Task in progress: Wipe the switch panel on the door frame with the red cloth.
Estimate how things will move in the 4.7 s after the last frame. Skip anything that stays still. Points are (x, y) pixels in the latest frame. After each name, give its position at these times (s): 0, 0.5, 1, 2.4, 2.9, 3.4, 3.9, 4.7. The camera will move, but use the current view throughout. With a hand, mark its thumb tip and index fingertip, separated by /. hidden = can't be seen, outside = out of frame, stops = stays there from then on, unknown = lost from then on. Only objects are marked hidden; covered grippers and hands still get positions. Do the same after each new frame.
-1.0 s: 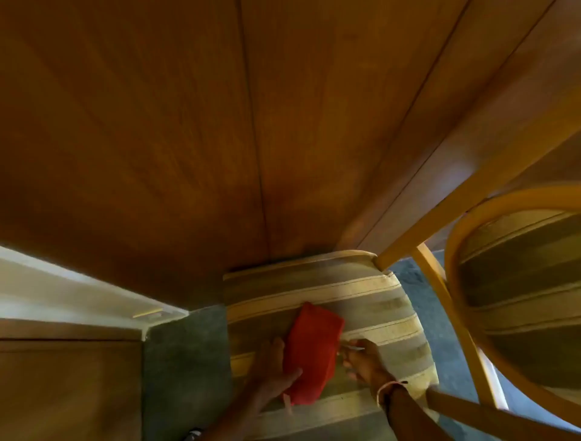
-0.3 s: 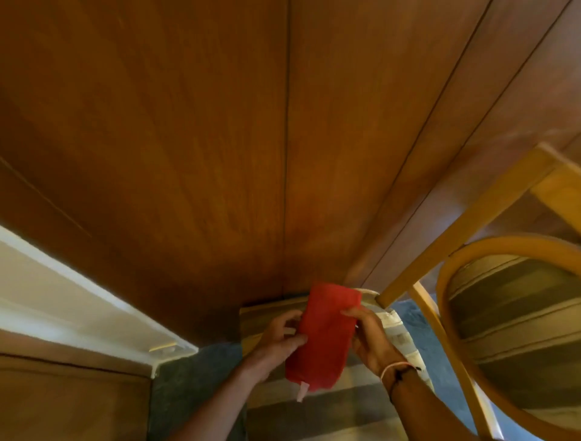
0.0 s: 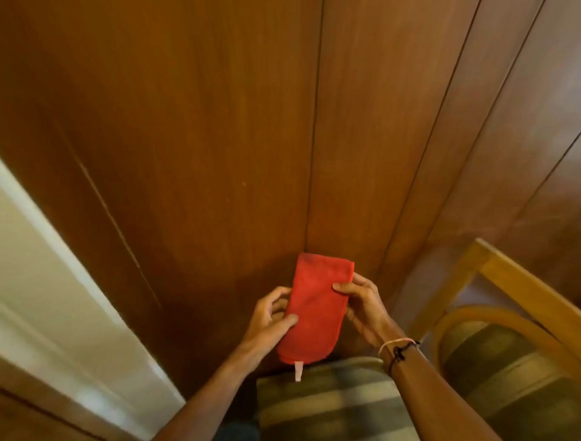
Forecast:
red cloth: (317, 308) (77, 110) outside outside outside outside outside outside
left hand: (296, 319)/(301, 301) (39, 99)/outside outside outside outside outside outside outside
right hand: (331, 292)/(326, 277) (81, 26)/(98, 42) outside outside outside outside outside outside

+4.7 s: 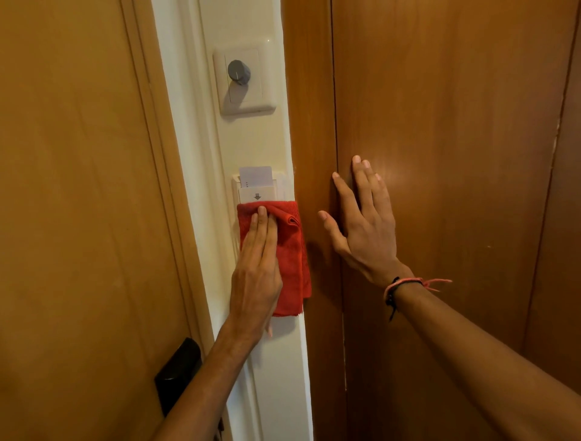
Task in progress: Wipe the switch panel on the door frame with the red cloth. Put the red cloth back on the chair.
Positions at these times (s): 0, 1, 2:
red cloth: (274, 258) (445, 295) outside
left hand: (281, 250)/(267, 222) (447, 343)/(424, 308) outside
right hand: (323, 208)/(342, 170) (468, 240)/(467, 248) outside

